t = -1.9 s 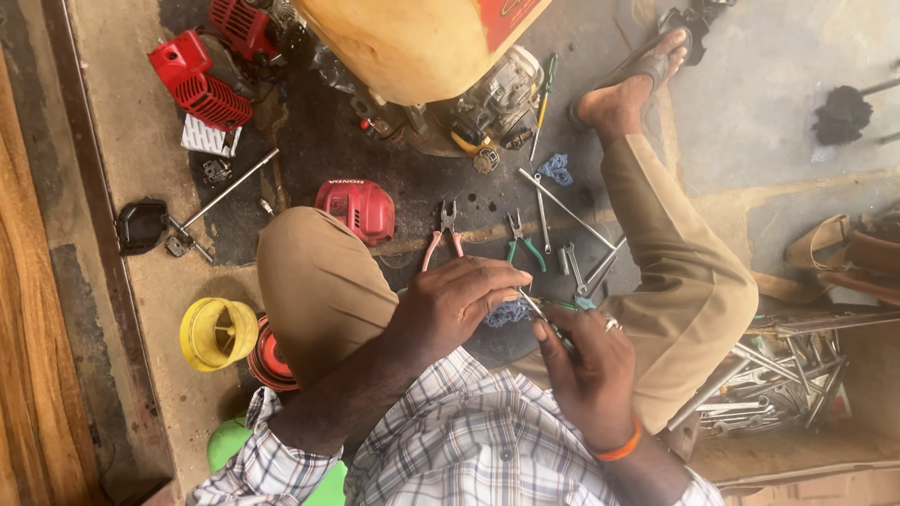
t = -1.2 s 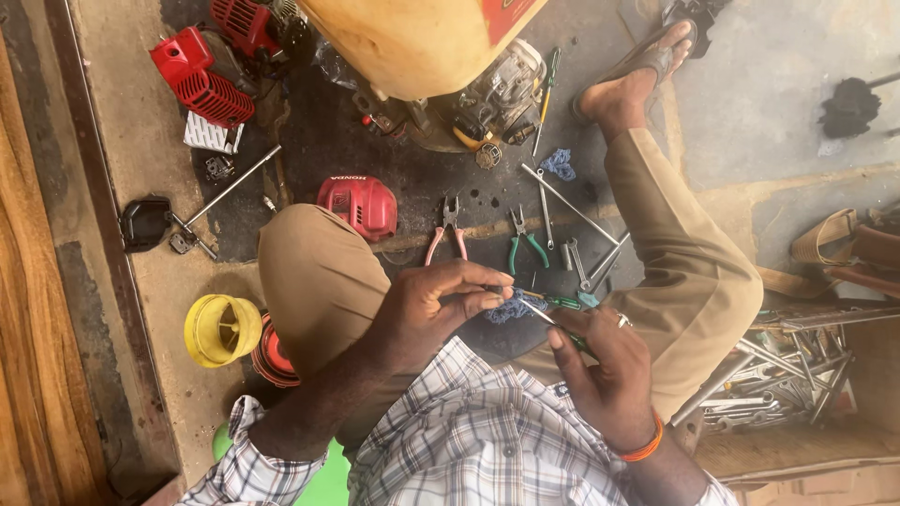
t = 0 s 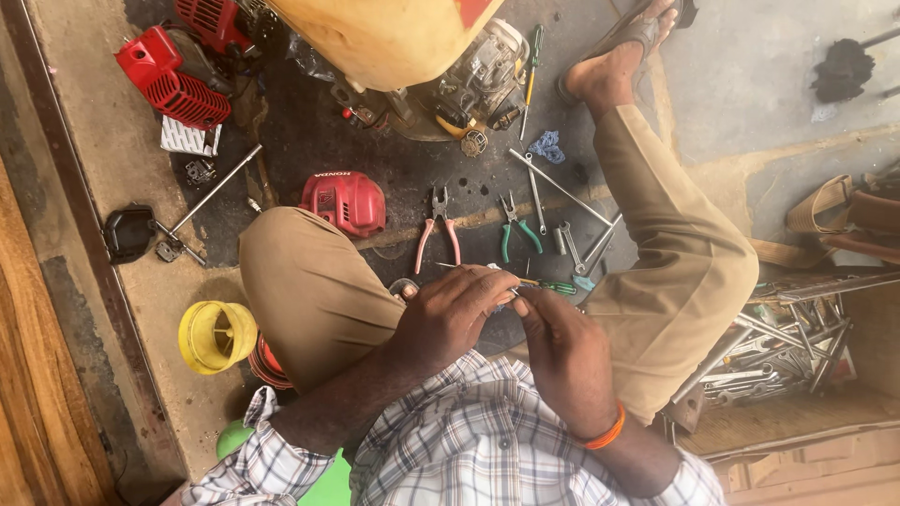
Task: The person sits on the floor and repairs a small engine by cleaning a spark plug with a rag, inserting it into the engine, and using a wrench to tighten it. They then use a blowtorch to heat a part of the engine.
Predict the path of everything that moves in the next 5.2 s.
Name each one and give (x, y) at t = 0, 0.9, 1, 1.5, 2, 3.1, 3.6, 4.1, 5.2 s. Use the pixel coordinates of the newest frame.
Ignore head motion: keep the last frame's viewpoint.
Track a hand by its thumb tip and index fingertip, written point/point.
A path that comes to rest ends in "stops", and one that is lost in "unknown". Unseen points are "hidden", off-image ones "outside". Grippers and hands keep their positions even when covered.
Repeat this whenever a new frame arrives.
small screwdriver with dark handle: (523, 297) (544, 291) (540, 293) (537, 287) (543, 287) (532, 309) (536, 302) (527, 304) (517, 305)
left hand: (502, 301)/(510, 279) (491, 291)/(498, 267) (492, 295)/(500, 267) (498, 307)/(506, 274) (497, 303)/(500, 280) (488, 304)/(491, 292) (486, 300)/(491, 293) (483, 291)/(494, 282) (492, 297)/(505, 292)

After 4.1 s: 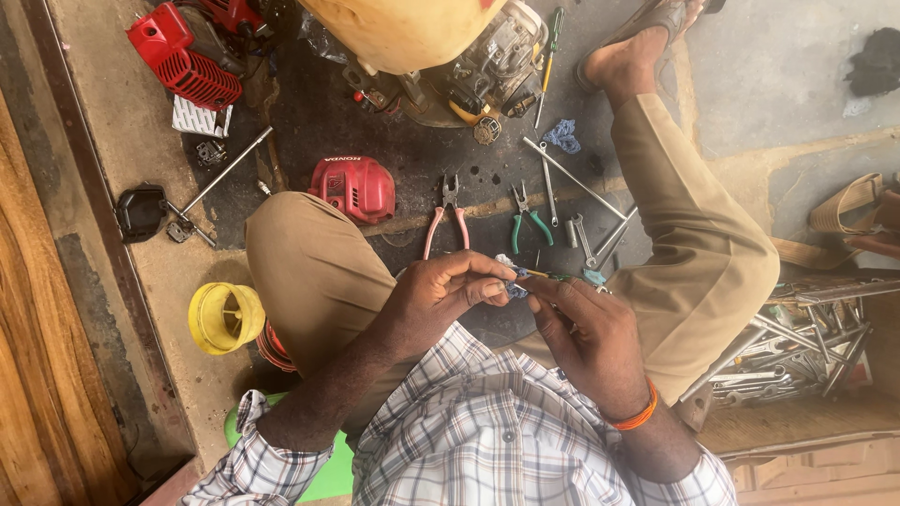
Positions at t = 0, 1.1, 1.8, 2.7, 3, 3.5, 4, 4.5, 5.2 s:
small screwdriver with dark handle: (541, 301) (531, 301) (534, 304) (562, 300) (564, 307) (561, 310) (555, 309) (553, 305) (551, 299)
tiny metal engine part: (508, 284) (517, 294) (520, 291) (512, 275) (510, 275) (516, 287) (528, 308) (556, 329) (540, 285)
left hand: (496, 286)/(507, 278) (506, 293)/(519, 288) (499, 283)/(515, 287) (505, 289)/(504, 262) (503, 288)/(501, 263) (509, 300)/(507, 274) (523, 325)/(535, 302) (551, 338)/(551, 322) (530, 277)/(553, 279)
right hand: (531, 303)/(527, 281) (527, 310)/(529, 303) (534, 307)/(534, 308) (549, 309)/(552, 288) (551, 317)/(559, 294) (548, 317)/(548, 298) (565, 321)/(563, 310) (574, 331)/(569, 331) (550, 310)/(560, 308)

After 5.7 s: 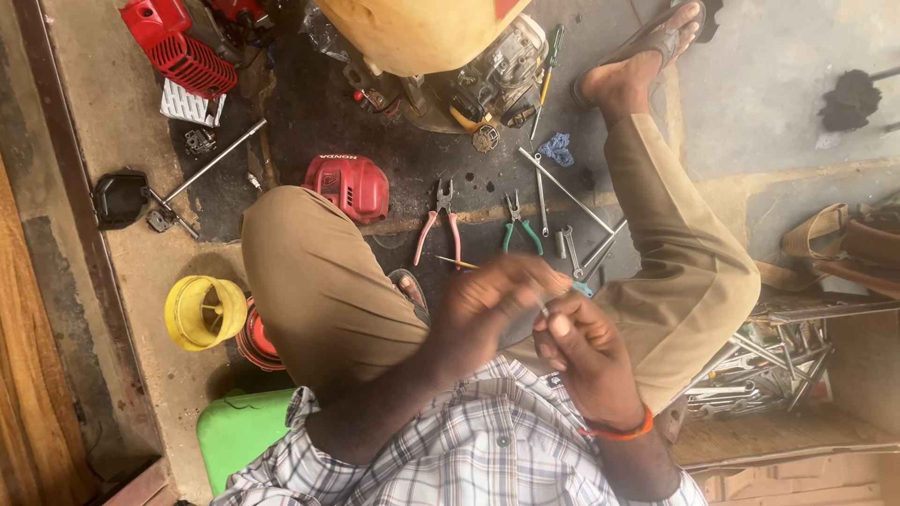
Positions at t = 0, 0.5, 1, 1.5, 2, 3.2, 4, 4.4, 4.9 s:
small screwdriver with dark handle: (546, 311) (565, 313) (557, 321) (557, 324) (539, 321) stops
tiny metal engine part: (536, 290) (531, 293) (522, 300) (522, 305) (519, 305) (518, 305) (529, 304) stops
left hand: (531, 290)/(551, 285) (525, 308)/(526, 281) (518, 312)/(518, 289) (515, 321)/(519, 291) (512, 314)/(515, 291) (507, 310)/(513, 289) (514, 319)/(530, 289) (510, 323)/(525, 290) (519, 316)/(532, 296)
right hand: (560, 320)/(548, 320) (562, 323)/(561, 299) (548, 329)/(544, 303) (543, 329)/(540, 305) (532, 329)/(532, 307) (530, 328)/(533, 305) (534, 324)/(536, 309) (535, 326)/(534, 310) (535, 328)/(529, 313)

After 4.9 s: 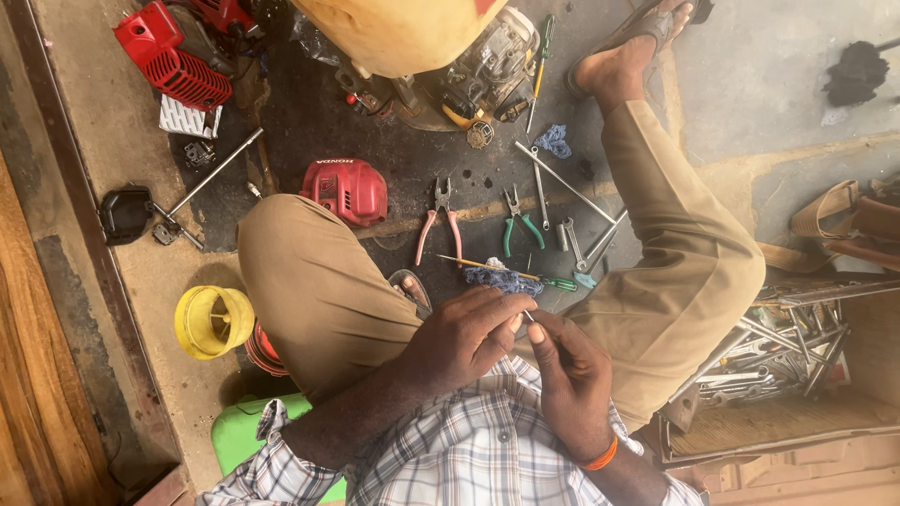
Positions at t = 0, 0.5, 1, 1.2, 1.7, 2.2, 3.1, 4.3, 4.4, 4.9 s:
tiny metal engine part: (525, 312) (533, 306) (497, 248) (484, 228) (455, 181) (451, 180) (420, 175) (452, 182) (450, 184) (435, 180)
pink-handled pliers: (440, 212) (440, 212) (440, 212) (440, 212) (440, 212) (440, 212) (440, 212) (466, 219) (467, 222) (469, 201)
left hand: (515, 321)/(528, 300) (522, 318)/(542, 299) (469, 231)/(485, 258) (435, 180)/(439, 216) (446, 182)/(460, 217) (440, 180)/(445, 199) (410, 178)/(417, 175) (444, 192)/(437, 182) (442, 190)/(433, 182) (427, 188)/(424, 176)
right hand: (533, 331)/(526, 316) (542, 327)/(530, 312) (553, 232)/(554, 238) (509, 230)/(513, 231) (486, 205)/(480, 183) (477, 199)/(478, 187) (457, 196)/(467, 181) (480, 220)/(488, 206) (466, 210)/(481, 208) (444, 222)/(476, 215)

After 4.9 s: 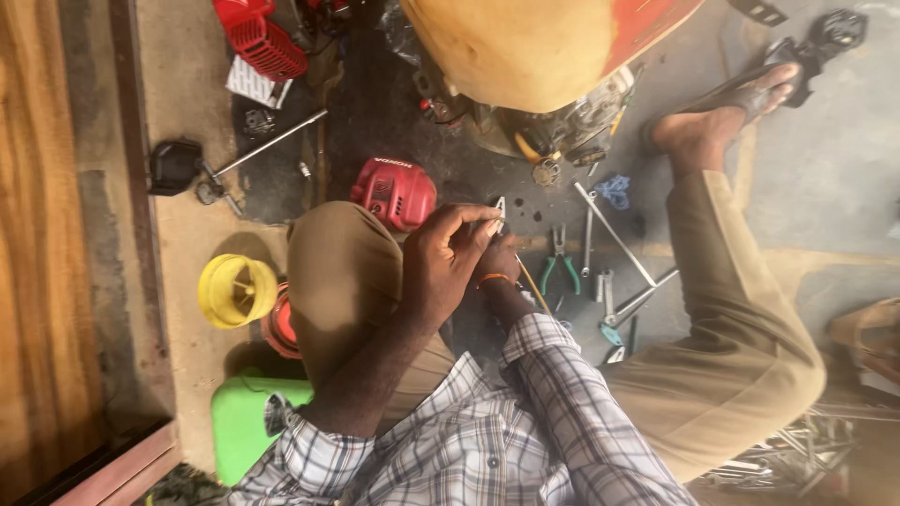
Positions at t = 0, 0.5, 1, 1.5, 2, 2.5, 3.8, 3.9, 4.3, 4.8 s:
tiny metal engine part: (503, 219) (536, 245) (581, 286) (580, 287) (575, 287) (573, 285) (574, 289) (569, 288) (573, 287) (561, 290)
pink-handled pliers: (498, 226) (565, 253) (584, 315) (585, 311) (580, 309) (579, 308) (577, 312) (575, 313) (575, 306) (566, 316)
left hand: (493, 226)/(492, 213) (525, 252)/(523, 238) (569, 290)/(572, 280) (564, 289)/(569, 278) (568, 293)/(565, 279) (565, 290)/(563, 277) (566, 296)/(564, 281) (561, 295)/(558, 283) (563, 291)/(563, 283) (552, 297)/(552, 284)
right hand: (469, 242)/(502, 242) (561, 283)/(542, 274) (551, 358)/(550, 309) (551, 357)/(547, 332) (545, 357)/(540, 341) (546, 359)/(539, 333) (548, 338)/(555, 340) (545, 347)/(547, 349) (549, 350)/(542, 345) (534, 365)/(535, 364)

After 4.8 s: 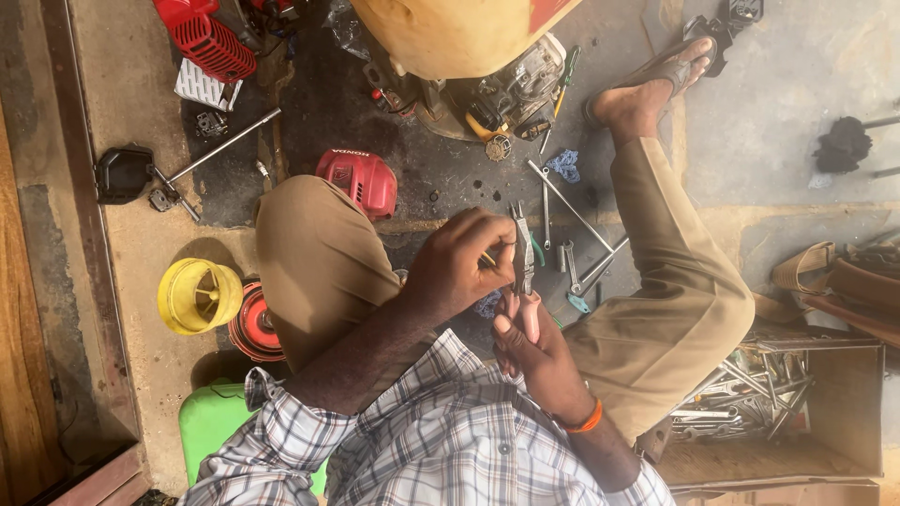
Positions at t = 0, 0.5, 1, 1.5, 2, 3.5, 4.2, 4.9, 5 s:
tiny metal engine part: (515, 242) (472, 191) (482, 219) (490, 228) (505, 235) (504, 235) hidden hidden hidden
pink-handled pliers: (525, 270) (507, 249) (475, 242) (449, 237) stops
left hand: (508, 251)/(505, 236) (466, 198)/(467, 194) (483, 226)/(475, 215) (483, 238)/(487, 230) (497, 231)/(503, 240) (498, 234)/(507, 244) (473, 166)/(476, 182) (430, 104)/(435, 116) (430, 101)/(435, 109)
right hand: (500, 321)/(502, 321) (496, 284)/(499, 276) (458, 261)/(460, 252) (497, 243)/(497, 224) (511, 248)/(515, 231) (508, 260)/(509, 228) (574, 210)/(572, 209) (543, 180)/(540, 196) (537, 183)/(536, 199)

